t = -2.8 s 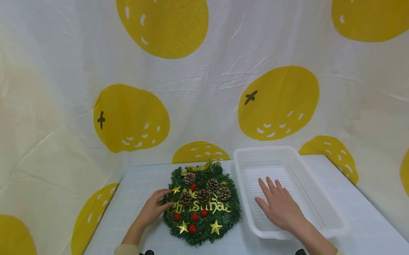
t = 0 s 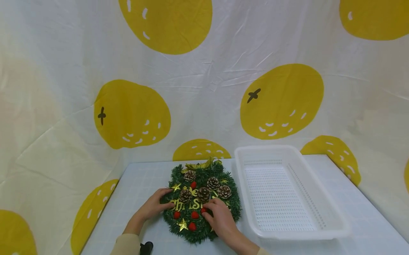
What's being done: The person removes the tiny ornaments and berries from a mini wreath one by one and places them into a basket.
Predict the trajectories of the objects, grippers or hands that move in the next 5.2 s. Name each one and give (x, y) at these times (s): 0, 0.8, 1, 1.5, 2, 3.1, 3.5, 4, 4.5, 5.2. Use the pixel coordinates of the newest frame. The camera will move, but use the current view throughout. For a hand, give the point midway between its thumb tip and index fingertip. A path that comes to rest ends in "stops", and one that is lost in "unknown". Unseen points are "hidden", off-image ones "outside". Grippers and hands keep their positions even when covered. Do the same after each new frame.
small red berry: (204, 210) (218, 172) (232, 157) (246, 162) (245, 172) (248, 180) stops
right hand: (201, 214) (217, 173) (230, 159) (245, 162) (245, 173) (246, 166) (237, 162) (223, 169) (216, 172) (205, 181)

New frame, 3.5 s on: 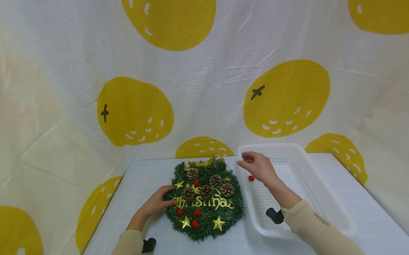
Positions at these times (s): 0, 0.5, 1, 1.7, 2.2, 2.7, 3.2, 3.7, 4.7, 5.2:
right hand: (240, 159) (226, 167) (219, 169) (208, 178) (204, 187) (204, 191) stops

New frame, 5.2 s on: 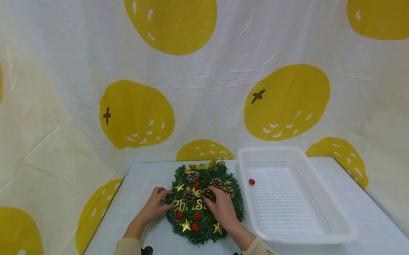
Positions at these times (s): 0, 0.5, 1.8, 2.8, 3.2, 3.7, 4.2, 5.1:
brown pine cone: (207, 194) (207, 193) (210, 174) (259, 155) (262, 165) (260, 173) stops

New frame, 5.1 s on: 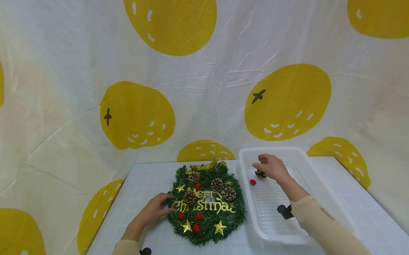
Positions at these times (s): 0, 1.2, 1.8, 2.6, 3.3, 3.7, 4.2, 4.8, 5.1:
small red berry: (199, 217) (199, 217) (199, 217) (199, 217) (199, 217) (197, 217) (197, 218) (200, 206) (202, 195)
right hand: (256, 163) (220, 182) (208, 196) (198, 210) (197, 214) (195, 217) (194, 221) (197, 209) (199, 197)

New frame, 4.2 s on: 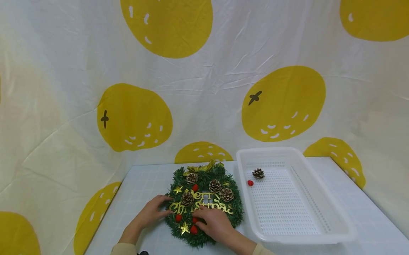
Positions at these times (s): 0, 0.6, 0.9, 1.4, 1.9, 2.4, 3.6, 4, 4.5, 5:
small red berry: (195, 220) (198, 207) (200, 196) (204, 177) (219, 160) (234, 153) (265, 162) (267, 168) (267, 175) (268, 175)
right hand: (191, 223) (195, 210) (196, 198) (202, 179) (216, 161) (232, 154) (266, 161) (268, 168) (269, 172) (268, 163)

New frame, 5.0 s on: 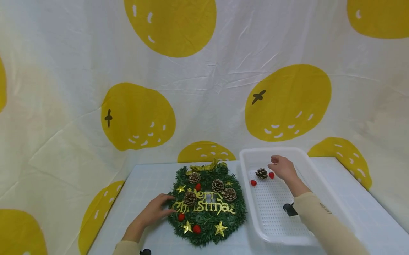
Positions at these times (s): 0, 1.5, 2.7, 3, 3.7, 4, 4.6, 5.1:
right hand: (272, 163) (214, 197) (192, 222) (191, 228) (190, 233) stops

